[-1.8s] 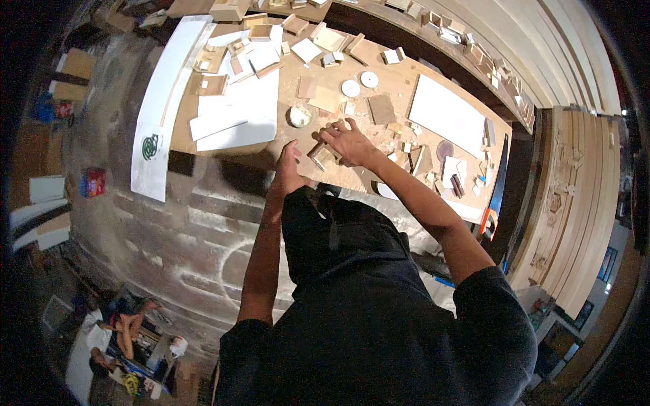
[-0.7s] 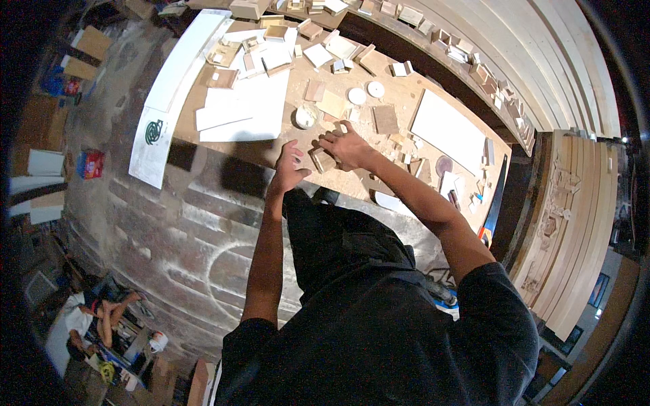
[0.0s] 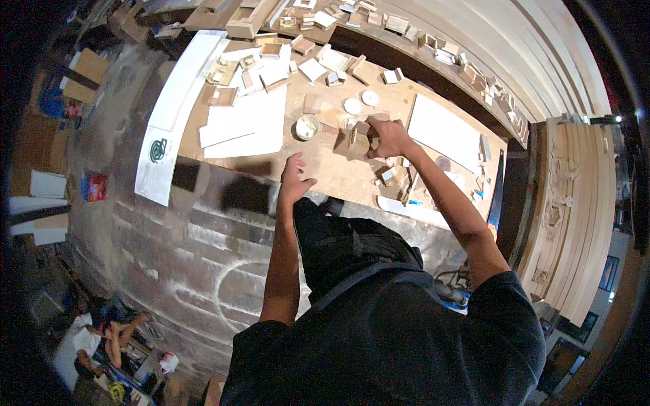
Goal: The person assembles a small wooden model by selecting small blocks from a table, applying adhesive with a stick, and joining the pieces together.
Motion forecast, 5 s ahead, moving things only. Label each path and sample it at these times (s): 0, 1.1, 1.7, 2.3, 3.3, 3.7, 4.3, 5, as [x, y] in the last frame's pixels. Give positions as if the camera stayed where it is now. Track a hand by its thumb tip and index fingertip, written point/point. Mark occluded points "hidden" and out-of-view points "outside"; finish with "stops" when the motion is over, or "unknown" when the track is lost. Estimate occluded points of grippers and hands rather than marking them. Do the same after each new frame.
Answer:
open rectangular wooden box model: [360, 140] [382, 131] [385, 119] [377, 111] [266, 102] [255, 108] [253, 113] [251, 108]
small white rectangular board: [226, 131] [226, 131] [226, 131] [226, 131] [229, 131] [218, 129] [216, 138] [213, 132]
left hand: [315, 181]/[301, 153] [312, 185]/[301, 159] [311, 184]/[304, 163] [305, 189]/[301, 173] [228, 152]/[218, 133] [223, 154]/[208, 128] [218, 160]/[196, 162] [221, 163]/[205, 163]
right hand: [371, 156]/[370, 124] [387, 150]/[395, 122] [388, 135]/[401, 111] [379, 127]/[391, 102] [275, 112]/[274, 87] [267, 119]/[266, 94] [260, 122]/[261, 100] [254, 120]/[261, 92]

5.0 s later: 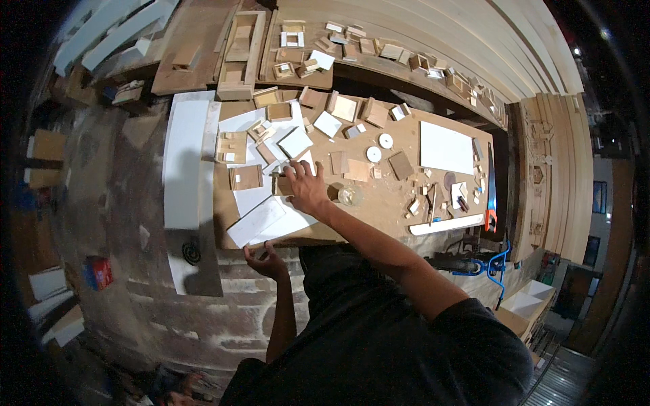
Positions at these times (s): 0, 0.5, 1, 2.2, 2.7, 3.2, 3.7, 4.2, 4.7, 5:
square wooden panel with one white face: [327, 124] [327, 124] [321, 124] [347, 192] [324, 224] [280, 250] [279, 251] [303, 242] [369, 252] [393, 255]
small wooden block assembly: [308, 125] [308, 125] [308, 125] [308, 125] [308, 125] [312, 128] [316, 126] [361, 148] [407, 205] [432, 213]
left hand: [266, 242]/[247, 245] [270, 242]/[248, 243] [279, 275]/[264, 277] [316, 217]/[320, 197] [325, 245]/[315, 206] [274, 269]/[269, 240] [267, 263]/[265, 236] [298, 261]/[286, 225] [368, 264]/[356, 232] [396, 259]/[387, 239]
right hand: [290, 196]/[289, 166] [330, 159]/[340, 140] [322, 139]/[331, 124] [373, 177]/[334, 191] [345, 199]/[343, 216] [307, 130]/[323, 129] [318, 129]/[324, 136] [367, 154]/[360, 153] [408, 212]/[400, 208] [429, 222]/[427, 213]

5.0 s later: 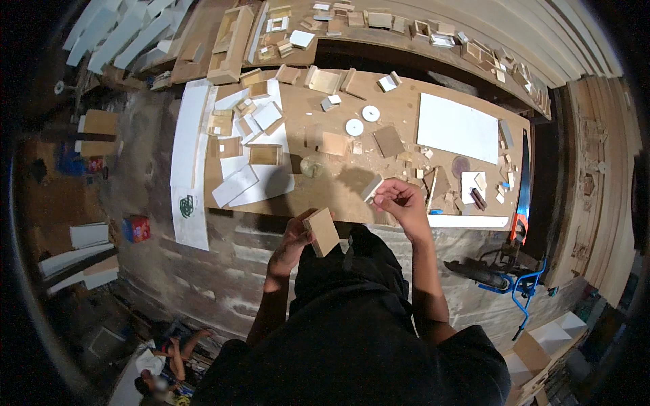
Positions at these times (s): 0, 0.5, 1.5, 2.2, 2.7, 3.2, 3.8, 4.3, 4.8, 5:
square wooden panel with one white face: [321, 231] [348, 232] [324, 208] [350, 213] [384, 215] [339, 211] [337, 225] [343, 203] [348, 207] [340, 211]
small wooden block assembly: [373, 188] [407, 203] [333, 202] [367, 211] [414, 205] [412, 198] [375, 169] [385, 166] stops
left hand: [314, 234]/[326, 213] [344, 233]/[349, 215] [316, 213]/[336, 188] [343, 221]/[355, 195] [371, 210]/[379, 204] [333, 197]/[343, 208] [341, 225]/[338, 220] [338, 196]/[342, 201] [346, 204]/[347, 203] [338, 215]/[336, 203]
right hand: [376, 201]/[376, 189] [403, 211]/[402, 202] [336, 212]/[343, 203] [364, 220]/[370, 210] [409, 210]/[407, 209] [407, 201]/[411, 206] [371, 174]/[380, 172] [372, 175]/[382, 178] [377, 192]/[378, 198] [463, 187]/[462, 187]

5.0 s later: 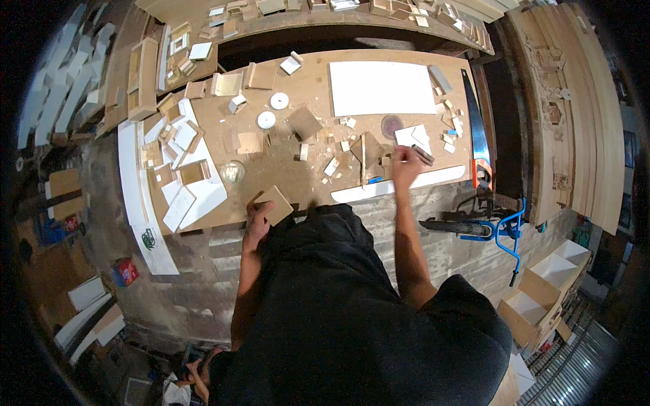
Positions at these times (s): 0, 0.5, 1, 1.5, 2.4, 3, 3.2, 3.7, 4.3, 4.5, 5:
square wooden panel with one white face: [274, 205] [297, 208] [317, 199] [299, 200] [327, 207] [333, 207] [336, 212] [335, 208] [336, 210] [331, 207] [326, 210]
dark reddish folded sandpaper: [424, 155] [418, 154] [340, 206] [324, 221] [335, 220] [353, 206] [355, 218] [356, 192] [347, 202] [346, 203] [347, 211]
left hand: [273, 210]/[268, 199] [291, 202]/[295, 196] [321, 200]/[309, 189] [292, 190]/[291, 184] [325, 192]/[338, 210] [334, 195]/[326, 191] [336, 203]/[323, 196] [349, 212]/[336, 200] [346, 219]/[337, 203] [342, 218]/[332, 206] [334, 212]/[319, 207]
right hand: [399, 148]/[398, 148] [421, 158]/[423, 156] [339, 202]/[333, 191] [330, 220]/[327, 210] [340, 229]/[338, 223] [355, 213]/[351, 202] [355, 215]/[349, 210] [362, 205]/[360, 195] [356, 220]/[350, 199] [355, 216]/[351, 200] [351, 204]/[345, 198]

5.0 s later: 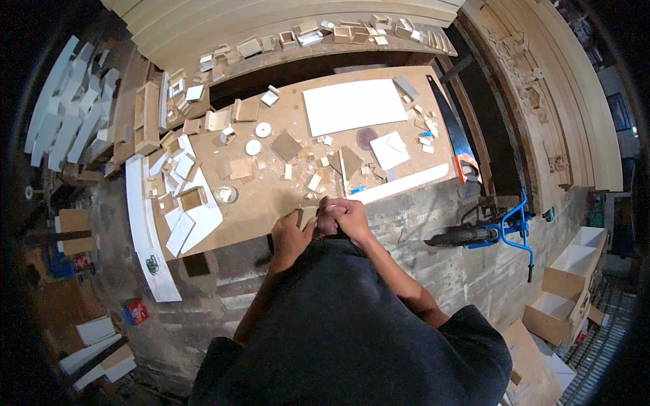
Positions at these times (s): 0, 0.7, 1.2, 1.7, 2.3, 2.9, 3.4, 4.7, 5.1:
square wooden panel with one white face: [307, 217] [307, 218] [289, 213] [259, 218] [265, 220] [254, 217] [250, 221] [251, 216] [263, 196]
small wooden block assembly: [288, 172] [288, 172] [288, 172] [288, 172] [288, 172] [288, 172] [288, 172] [292, 169] [271, 173]
dark reddish folded sandpaper: [327, 216] [325, 208] [314, 216] [292, 211] [297, 235] [279, 232] [276, 233] [332, 184] [332, 184]
left hand: [314, 218]/[301, 216] [310, 221]/[302, 221] [297, 210]/[291, 205] [271, 213]/[280, 216] [280, 217]/[277, 221] [268, 212]/[262, 210] [264, 214]/[255, 211] [260, 216]/[261, 217] [269, 197]/[269, 198]
right hand: [330, 210]/[325, 206] [330, 204]/[326, 201] [314, 211]/[311, 208] [292, 209]/[289, 202] [296, 230]/[298, 227] [278, 228]/[279, 226] [274, 232]/[274, 230] [291, 175]/[302, 176] [283, 174]/[274, 178]

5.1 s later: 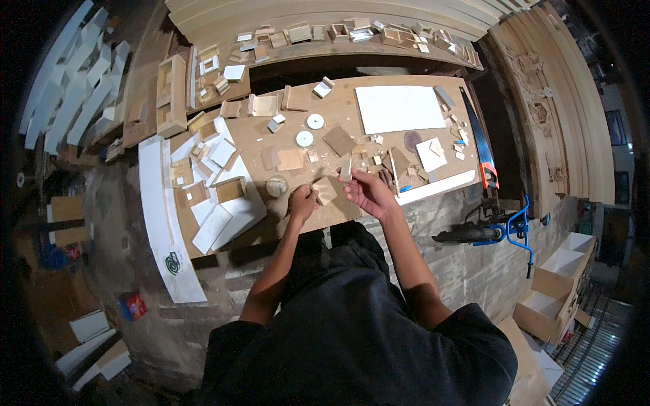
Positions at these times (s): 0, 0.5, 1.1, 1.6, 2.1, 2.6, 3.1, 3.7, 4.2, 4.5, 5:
small wooden block assembly: [346, 168] [345, 191] [303, 220] [292, 218] [252, 215] [223, 220] [220, 235] [220, 230] stops
thin glue stick: hidden hidden hidden [323, 216] [307, 201] [279, 182] [274, 178] [278, 181] [277, 184] [277, 182] [283, 177]
left hand: [317, 191]/[317, 191] [319, 203]/[314, 195] [303, 221]/[307, 215] [288, 220]/[294, 208] [248, 220]/[246, 200] [221, 225]/[218, 211] [216, 241]/[217, 222] [213, 236]/[215, 216] [216, 239]/[217, 222] [218, 237]/[219, 220] [218, 233]/[215, 211]
right hand: [357, 170]/[344, 173] [357, 189]/[343, 196] [312, 220]/[309, 220] [324, 205]/[317, 208] [311, 199]/[311, 205] [283, 182]/[282, 175] [274, 180]/[273, 176] [282, 175]/[282, 173] [280, 184]/[280, 180] [282, 183]/[282, 179] [288, 175]/[288, 174]

